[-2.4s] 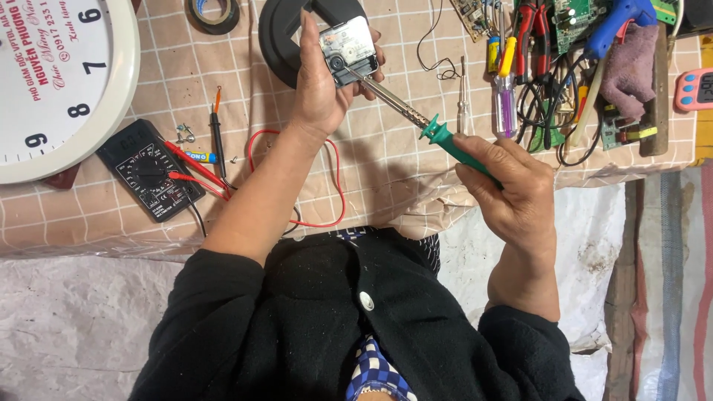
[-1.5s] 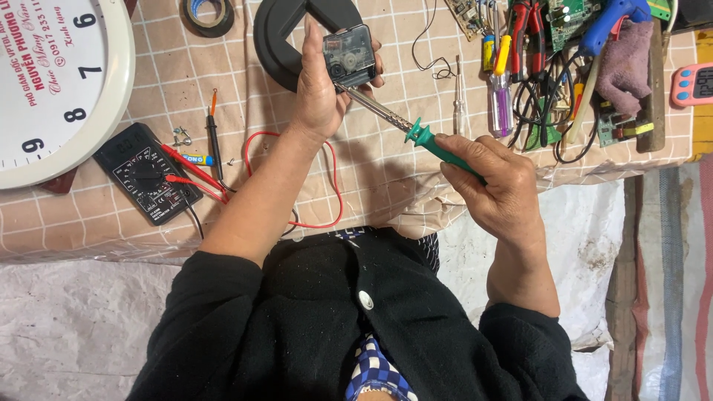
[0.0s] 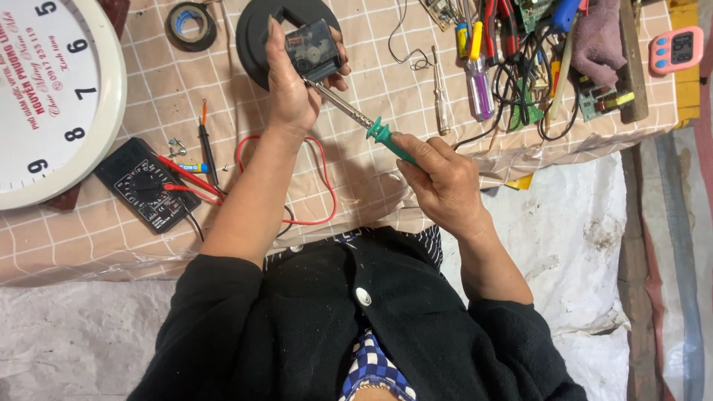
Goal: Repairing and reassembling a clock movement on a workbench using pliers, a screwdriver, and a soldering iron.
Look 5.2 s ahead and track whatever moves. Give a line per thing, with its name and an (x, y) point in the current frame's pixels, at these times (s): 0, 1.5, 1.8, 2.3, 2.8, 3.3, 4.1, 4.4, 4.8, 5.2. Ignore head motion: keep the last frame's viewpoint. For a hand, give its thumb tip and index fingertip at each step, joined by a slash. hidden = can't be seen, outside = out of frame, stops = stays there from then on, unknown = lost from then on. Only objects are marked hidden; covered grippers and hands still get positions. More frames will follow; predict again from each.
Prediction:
square black clock movement: (313, 51) (301, 42) (301, 39) (296, 33) (291, 36) (292, 38) (308, 45) (303, 42) (293, 39) (296, 41)
green-handled soldering iron: (380, 131) (556, 68) (570, 59) (559, 55) (560, 60) (403, 115) (383, 118) (376, 120) stops
left hand: (272, 29)/(339, 40) (255, 26)/(320, 25) (254, 24)/(320, 21) (251, 11)/(311, 12) (245, 14)/(309, 12) (244, 12)/(310, 18) (270, 15)/(330, 26) (260, 12)/(325, 24) (251, 10)/(318, 22) (252, 10)/(314, 20)
right hand: (402, 161)/(398, 135) (556, 102)/(561, 76) (577, 89)/(579, 61) (564, 80)/(567, 57) (563, 82)/(572, 63) (427, 148)/(431, 118) (407, 147)/(406, 119) (397, 151)/(395, 123) (391, 150)/(388, 123) (396, 150)/(395, 121)

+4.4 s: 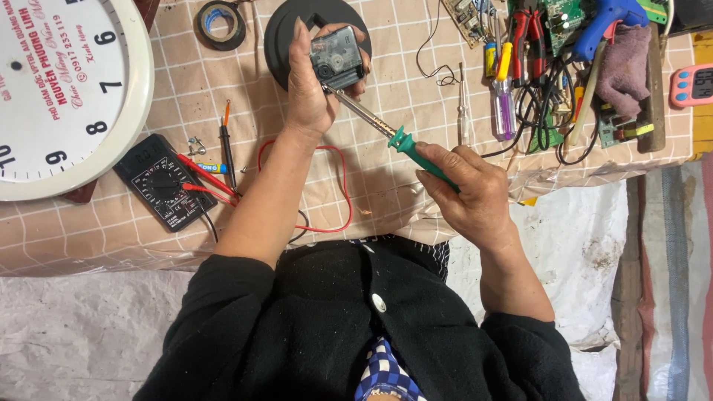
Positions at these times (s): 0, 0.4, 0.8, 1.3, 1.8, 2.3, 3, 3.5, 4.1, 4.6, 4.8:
square black clock movement: (336, 58) (328, 55) (330, 56) (322, 48) (322, 46) (320, 41) (313, 36) (314, 40) (325, 45) (320, 44) (314, 40)
green-handled soldering iron: (402, 140) (395, 139) (399, 139) (599, 83) (591, 77) (586, 71) (606, 82) (426, 125) (421, 118) (413, 112) (409, 108)
left hand: (299, 27)/(360, 41) (291, 25)/(353, 39) (291, 24)/(349, 36) (282, 21)/(338, 27) (282, 19)/(337, 22) (276, 15)/(337, 18) (266, 13)/(329, 13) (266, 17)/(330, 11) (282, 23)/(338, 17) (277, 24)/(330, 14) (271, 22)/(326, 11)
right hand: (420, 172)/(422, 145) (414, 170)/(415, 145) (420, 171)/(422, 144) (597, 117)/(609, 91) (592, 102)/(602, 80) (591, 98)/(594, 75) (604, 115)/(616, 88) (451, 162)/(456, 132) (443, 152)/(444, 125) (433, 146)/(433, 118) (428, 144)/(429, 116)

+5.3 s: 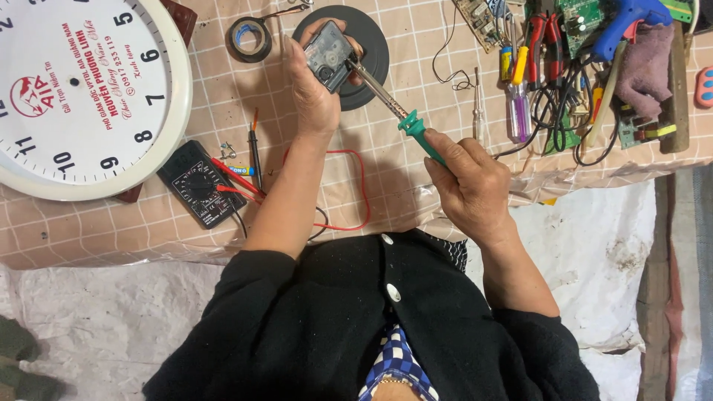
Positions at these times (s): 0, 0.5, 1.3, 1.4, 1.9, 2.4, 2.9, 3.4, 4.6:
square black clock movement: (329, 55) (334, 56) (328, 55) (331, 56) (340, 55) (342, 55) (345, 53) (360, 53) (379, 49)
green-handled soldering iron: (412, 125) (406, 136) (462, 123) (516, 99) (601, 55) (580, 40) (566, 25) stops
left hand: (290, 43)/(340, 29) (293, 42)/(345, 31) (288, 38)/(338, 27) (290, 39)/(341, 29) (301, 38)/(351, 27) (304, 36)/(345, 29) (304, 38)/(356, 31) (322, 37)/(368, 44) (366, 55)/(368, 41)
right hand: (429, 157)/(430, 132) (426, 168)/(423, 143) (476, 157)/(484, 128) (521, 135)/(530, 109) (596, 68)/(606, 43) (578, 55)/(585, 33) (555, 64)/(573, 42) (472, 31)/(474, 13) (398, 46)/(392, 36)

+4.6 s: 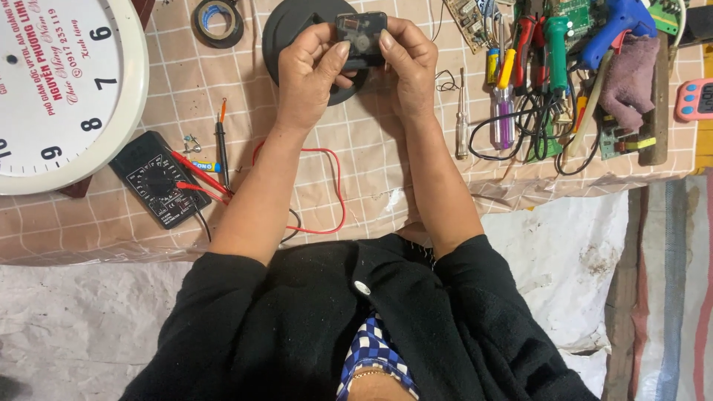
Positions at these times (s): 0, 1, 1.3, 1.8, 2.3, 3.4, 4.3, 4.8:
square black clock movement: (361, 40) (359, 34) (363, 40) (363, 44) (363, 47) (352, 44) (354, 44) (340, 39)
left hand: (346, 45)/(349, 30) (347, 48)/(342, 16) (343, 51)/(346, 25) (357, 55)/(351, 30) (357, 57)/(351, 34) (349, 51)/(337, 42) (325, 33)/(336, 26) (322, 35)/(335, 10)
right hand: (381, 39)/(375, 27) (376, 46)/(373, 19) (384, 47)/(376, 19) (383, 49)/(375, 26) (384, 51)/(376, 29) (377, 55)/(374, 30) (377, 48)/(379, 17) (350, 65)/(353, 54)

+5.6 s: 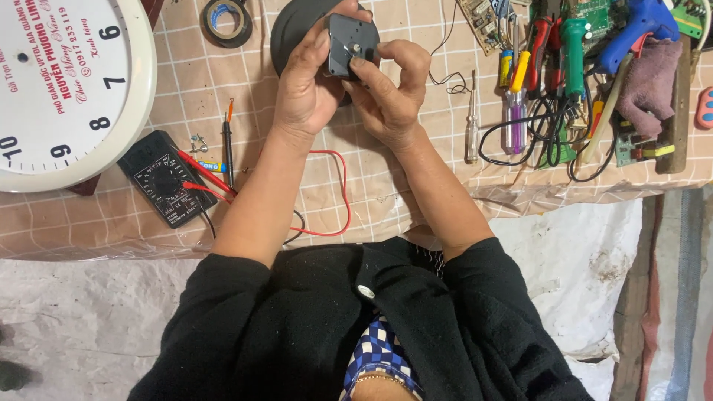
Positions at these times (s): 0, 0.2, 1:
left hand: (327, 39)/(352, 10) (327, 37)/(348, 11) (355, 60)/(358, 16)
right hand: (353, 76)/(358, 62) (362, 74)/(366, 53) (359, 70)/(366, 82)

